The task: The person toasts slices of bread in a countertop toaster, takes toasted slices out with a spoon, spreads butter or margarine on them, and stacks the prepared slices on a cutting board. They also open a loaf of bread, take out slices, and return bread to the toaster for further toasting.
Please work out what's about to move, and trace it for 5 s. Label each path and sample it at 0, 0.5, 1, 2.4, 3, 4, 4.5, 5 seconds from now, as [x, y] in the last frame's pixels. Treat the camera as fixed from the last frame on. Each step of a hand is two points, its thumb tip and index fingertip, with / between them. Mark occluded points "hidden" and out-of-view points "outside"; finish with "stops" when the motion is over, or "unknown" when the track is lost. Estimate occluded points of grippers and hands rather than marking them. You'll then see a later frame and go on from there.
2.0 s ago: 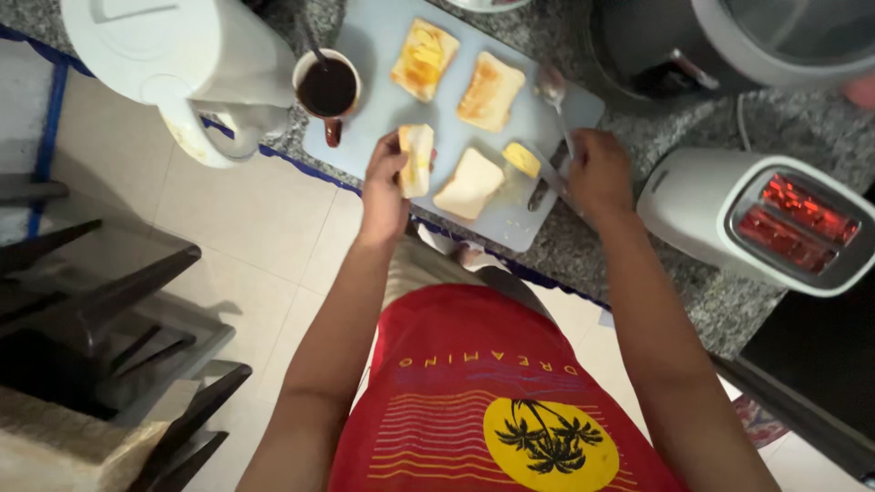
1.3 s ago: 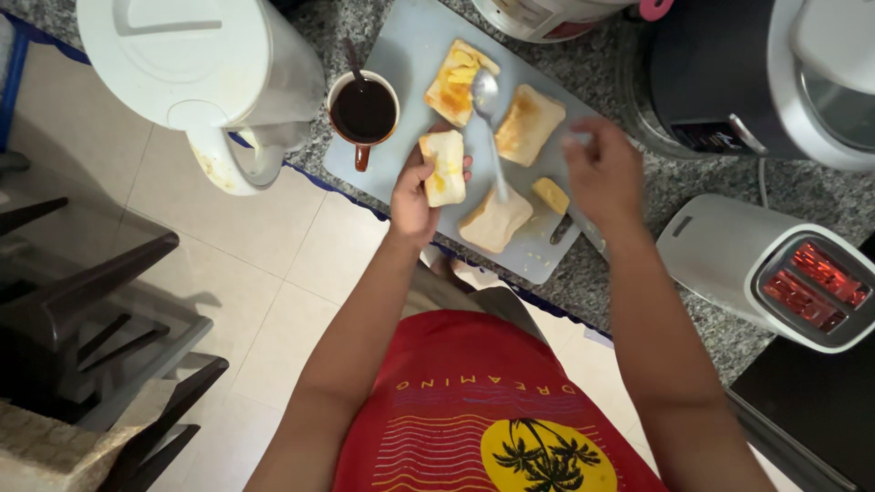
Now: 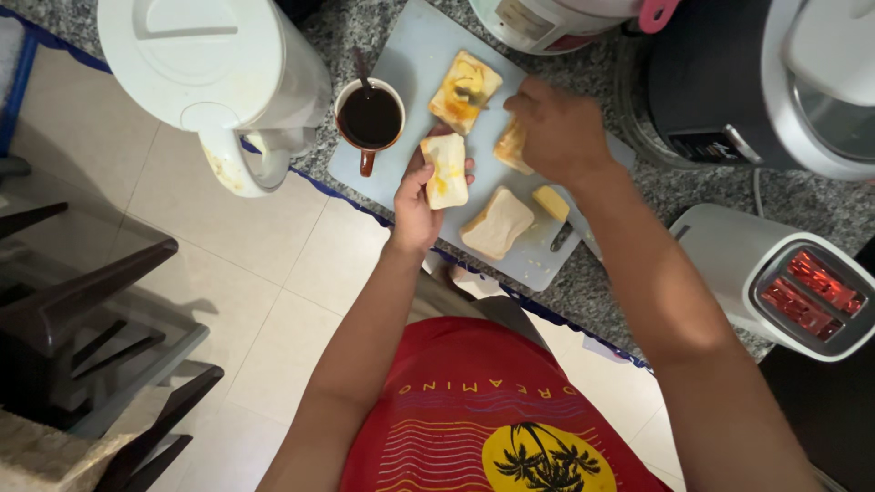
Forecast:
metal spoon: [485, 101] [486, 110] [483, 123] [497, 95] [510, 93] [508, 97] [510, 89] [504, 91]
right hand: [533, 121]/[511, 107] [536, 127]/[516, 112] [521, 145]/[503, 129] [533, 118]/[520, 107] [543, 120]/[529, 106] [529, 119]/[529, 117] [535, 120]/[527, 112] [528, 117]/[519, 103]

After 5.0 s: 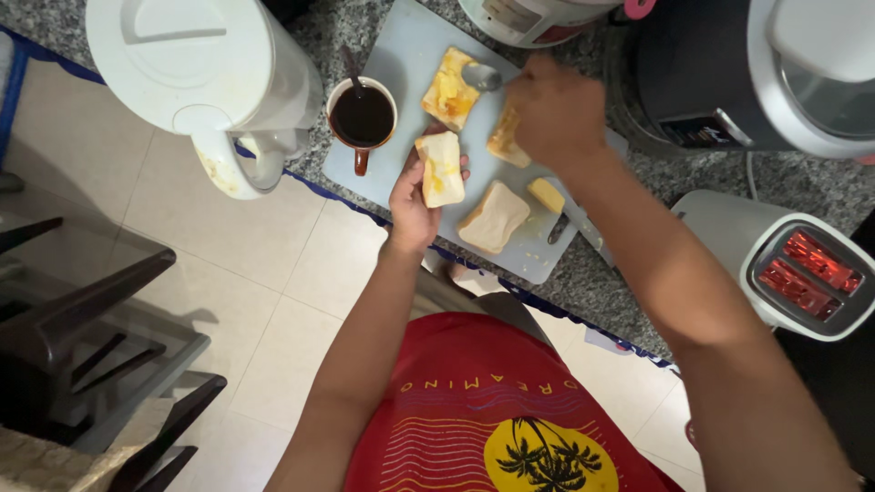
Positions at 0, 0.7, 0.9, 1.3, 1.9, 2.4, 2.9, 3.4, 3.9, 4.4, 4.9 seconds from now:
metal spoon: [496, 81] [478, 103] [471, 106] [465, 112] [475, 154] [516, 176] [528, 194] [510, 204] [510, 203] [521, 181] [524, 183]
pale slice of toast: [440, 168] [440, 169] [437, 171] [428, 148] [427, 166] [468, 184] [490, 177] [473, 164] [470, 164] [475, 158] [484, 162]
left hand: [418, 161]/[437, 128] [416, 161]/[437, 128] [413, 163]/[431, 131] [409, 142]/[418, 120] [400, 159]/[420, 136] [434, 166]/[471, 148] [448, 148]/[492, 125] [424, 138]/[474, 113] [414, 142]/[466, 107] [438, 144]/[474, 115] [448, 151]/[486, 123]
right hand: [521, 106]/[512, 93] [523, 120]/[500, 109] [526, 115]/[499, 106] [512, 117]/[492, 114] [509, 167]/[492, 155] [540, 204]/[532, 184] [575, 218]/[552, 208] [565, 215]/[539, 206] [564, 212]/[537, 206] [566, 200]/[546, 189] [574, 204]/[551, 191]

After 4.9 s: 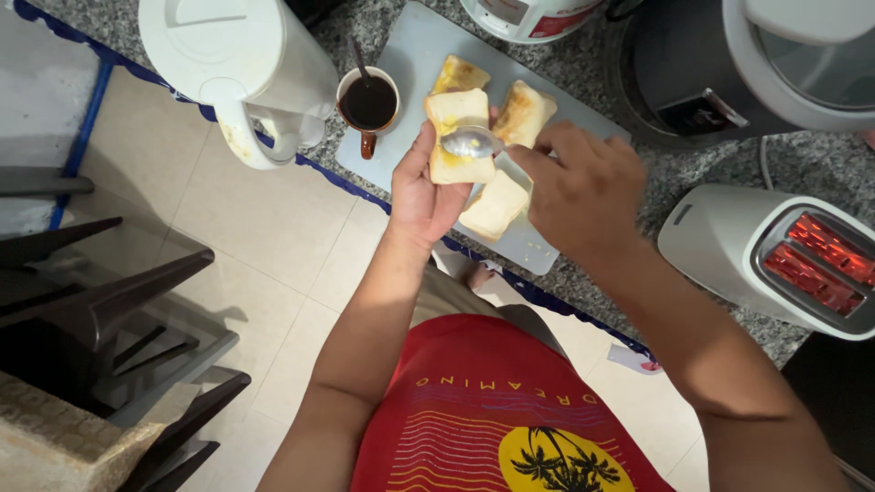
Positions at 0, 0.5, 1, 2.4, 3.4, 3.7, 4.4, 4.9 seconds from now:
metal spoon: [489, 145] [496, 135] [479, 168] [513, 167] [492, 192] [488, 215] [541, 182] [552, 185]
pale slice of toast: [459, 135] [457, 142] [450, 138] [465, 144] [467, 148] [449, 140] [473, 85] [474, 83]
left hand: [423, 124]/[461, 97] [423, 131]/[460, 108] [416, 128]/[448, 96] [436, 126]/[464, 114] [438, 131]/[468, 109] [421, 126]/[447, 108] [483, 109]/[474, 66] [487, 113]/[465, 68]
right hand: [540, 164]/[515, 152] [537, 158]/[518, 146] [516, 183]/[501, 174] [535, 184]/[527, 171] [532, 202]/[517, 193] [527, 225]/[512, 214] [556, 211]/[553, 196] [566, 213]/[562, 198]

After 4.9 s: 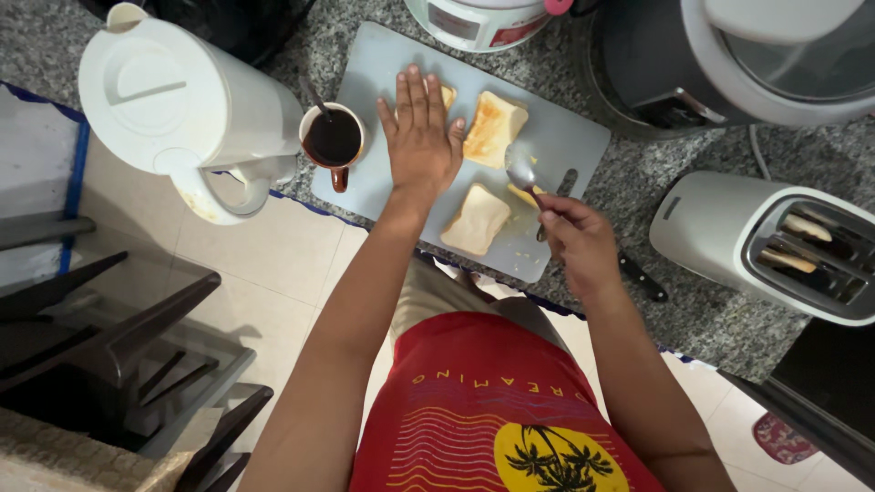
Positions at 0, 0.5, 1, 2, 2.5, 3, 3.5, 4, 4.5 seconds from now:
metal spoon: [530, 187] [564, 178] [564, 173] [514, 147] [513, 142] [496, 166] [526, 146] [508, 150] [493, 157]
pale slice of toast: [435, 96] [418, 113] stops
browned slice of toast: [495, 130] [509, 121] [454, 120] [455, 141] [459, 142] [469, 142] [441, 148] [454, 149] [456, 145]
left hand: [457, 121]/[428, 78] [519, 150]/[493, 91] [443, 117]/[457, 95] [448, 143]/[457, 124] [432, 137]/[453, 119] [435, 136]/[470, 120] [419, 141]/[436, 124] [446, 143]/[462, 134] [443, 145]/[460, 132]
right hand: [547, 215]/[542, 200] [574, 213]/[571, 197] [576, 198]/[574, 184] [537, 165]/[522, 154] [532, 161]/[525, 148] [540, 187]/[518, 175] [549, 166]/[538, 154] [528, 164]/[522, 154] [515, 176]/[505, 165]

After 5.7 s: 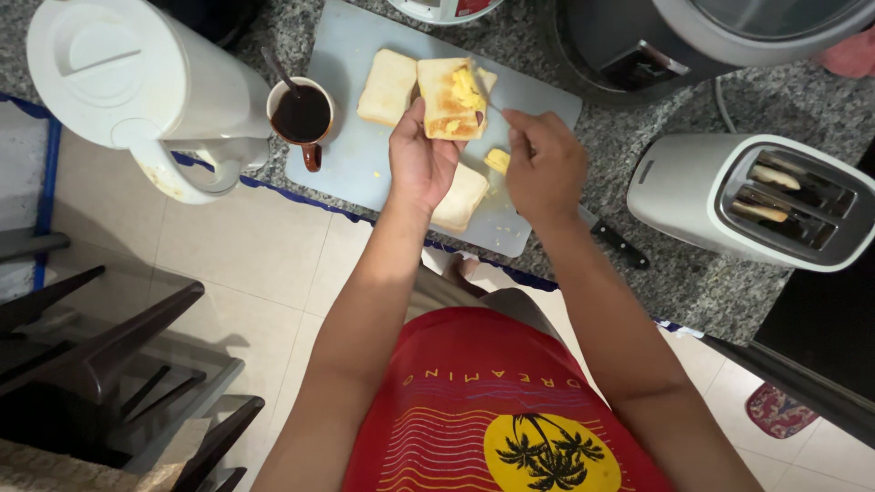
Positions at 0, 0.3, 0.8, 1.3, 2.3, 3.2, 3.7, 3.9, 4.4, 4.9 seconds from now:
metal spoon: [489, 105] [472, 109] [468, 114] [478, 96] [480, 120] [466, 128] [452, 153] [455, 142] [461, 134] [458, 144]
browned slice of toast: [451, 98] [451, 98] [452, 108] [442, 123] [450, 104] [439, 90] [432, 97] [434, 100] [428, 104] [435, 113]
left hand: [418, 102]/[444, 83] [422, 98]/[448, 84] [417, 100]/[445, 91] [425, 98]/[447, 84] [415, 95]/[445, 84] [410, 92]/[437, 68] [402, 101]/[426, 74] [404, 103]/[422, 74] [401, 110]/[420, 81] [407, 116]/[429, 86]
right hand: [509, 133]/[502, 118] [494, 141]/[483, 122] [502, 135]/[488, 123] [518, 120]/[497, 106] [520, 133]/[505, 125] [497, 158]/[488, 144] [486, 170]/[474, 159] [495, 163]/[475, 151] [490, 159]/[476, 149] [492, 153]/[480, 146]

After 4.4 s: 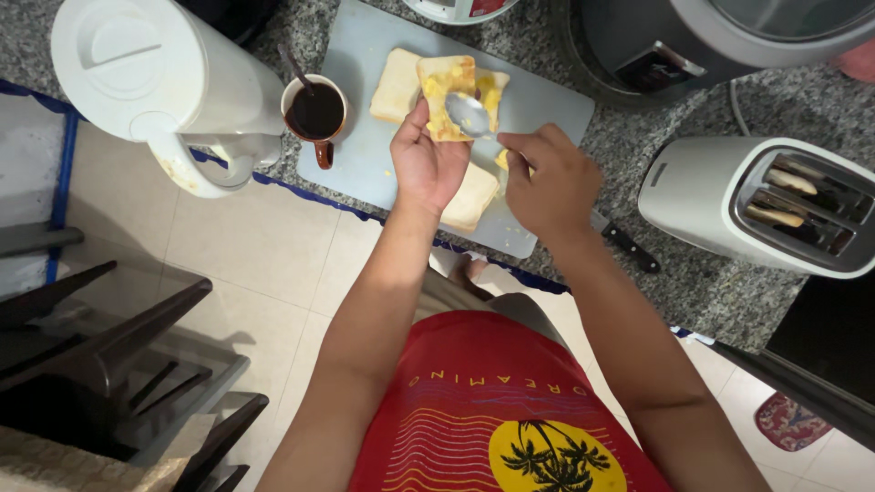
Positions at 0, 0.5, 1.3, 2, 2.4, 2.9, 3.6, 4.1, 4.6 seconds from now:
metal spoon: [483, 127] [480, 136] [496, 133] [512, 131] [520, 113] [500, 148] [523, 151] [573, 164] [605, 219]
browned slice of toast: [448, 98] [456, 108] [458, 114] [467, 119] [461, 117] [464, 119] [403, 165] [436, 181] [428, 189]
left hand: [421, 104]/[442, 75] [428, 109]/[450, 81] [430, 117]/[455, 87] [439, 120]/[466, 93] [434, 117]/[461, 98] [439, 118]/[468, 97] [379, 153]/[401, 138] [451, 213]/[434, 176] [539, 264]/[540, 249]
right hand: [510, 153]/[497, 142] [513, 146]/[501, 139] [533, 144]/[515, 138] [547, 139]/[532, 135] [550, 137]/[538, 127] [535, 164]/[521, 155] [532, 176]/[524, 160] [581, 194]/[577, 183] [585, 251]/[583, 240]

